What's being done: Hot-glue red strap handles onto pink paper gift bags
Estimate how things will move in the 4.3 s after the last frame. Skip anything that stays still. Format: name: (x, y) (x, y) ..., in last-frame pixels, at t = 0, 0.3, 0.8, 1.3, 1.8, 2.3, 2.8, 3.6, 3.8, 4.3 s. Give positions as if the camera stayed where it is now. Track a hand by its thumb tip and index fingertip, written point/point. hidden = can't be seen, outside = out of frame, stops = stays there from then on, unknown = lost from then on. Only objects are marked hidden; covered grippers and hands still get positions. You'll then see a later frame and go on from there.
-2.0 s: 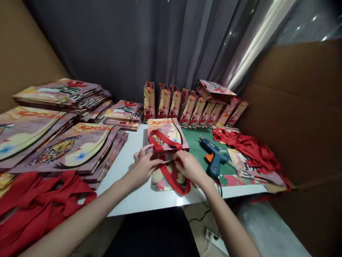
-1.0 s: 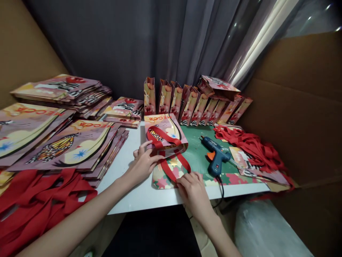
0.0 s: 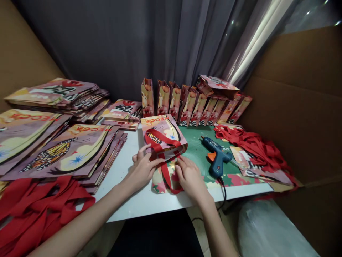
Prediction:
blue hot glue gun with orange trigger: (218, 152) (218, 152) (218, 152) (218, 152) (218, 152) (218, 152) (218, 150) (241, 147) (256, 153) (216, 170)
left hand: (153, 163)/(164, 161) (153, 164)/(164, 161) (152, 165)/(164, 162) (151, 168)/(164, 161) (149, 171)/(162, 166) stops
right hand: (176, 166)/(173, 162) (177, 171)/(174, 165) (176, 157)/(169, 152) (177, 150)/(174, 147) (167, 159)/(164, 159) (168, 158)/(163, 159) (212, 154)/(214, 161) (227, 166)/(224, 159) (245, 172)/(228, 159) (216, 180)/(220, 179)

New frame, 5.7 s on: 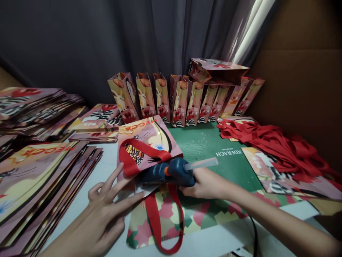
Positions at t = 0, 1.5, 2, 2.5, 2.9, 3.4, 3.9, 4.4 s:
pink butterfly gift bag with red strap handles: (148, 147) (142, 149) (140, 150) (142, 149) (143, 148) (145, 146) stops
blue hot glue gun with orange trigger: (168, 172) (194, 164) (185, 169) (197, 168) (186, 163) (185, 167) (166, 172) (167, 170)
right hand: (184, 191)/(182, 186) (214, 176)/(212, 179) (208, 175)/(204, 177) (213, 183)/(215, 183) (206, 182)/(208, 174) (200, 190)/(200, 181) (179, 197)/(184, 186) (182, 194)/(187, 184)

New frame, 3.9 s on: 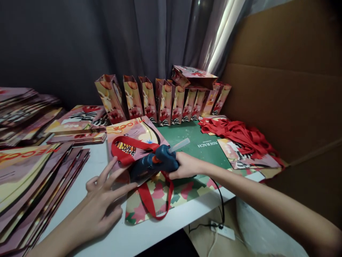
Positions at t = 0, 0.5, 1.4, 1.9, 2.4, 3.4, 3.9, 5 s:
blue hot glue gun with orange trigger: (156, 161) (157, 160) (173, 155) (179, 152) (175, 156) (188, 155) (172, 155) (198, 147)
left hand: (119, 202)/(138, 186) (116, 202)/(138, 184) (117, 204)/(141, 187) (116, 206)/(139, 190) (117, 204)/(138, 190) (121, 202)/(140, 187) (120, 202)/(139, 189) (117, 183)/(127, 184)
right hand: (169, 180)/(172, 172) (171, 178)/(174, 170) (183, 170)/(184, 162) (189, 166)/(194, 160) (190, 167)/(189, 166) (189, 174)/(194, 168) (180, 173)/(186, 166) (196, 150)/(198, 154)

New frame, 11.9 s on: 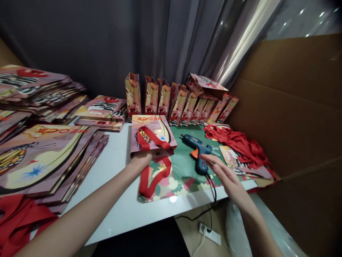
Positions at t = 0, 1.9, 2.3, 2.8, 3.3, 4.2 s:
right hand: (213, 165)/(202, 158) (231, 168)/(207, 162) (200, 167)/(194, 155) (194, 163)/(194, 160) (208, 158)/(199, 150) (122, 229)/(118, 189)

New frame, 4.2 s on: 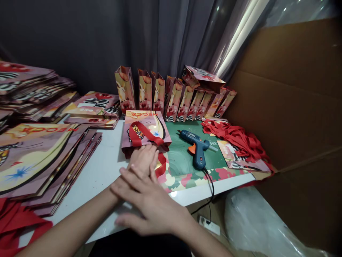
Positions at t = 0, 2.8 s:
right hand: (113, 230)/(109, 189) (145, 145)/(144, 134)

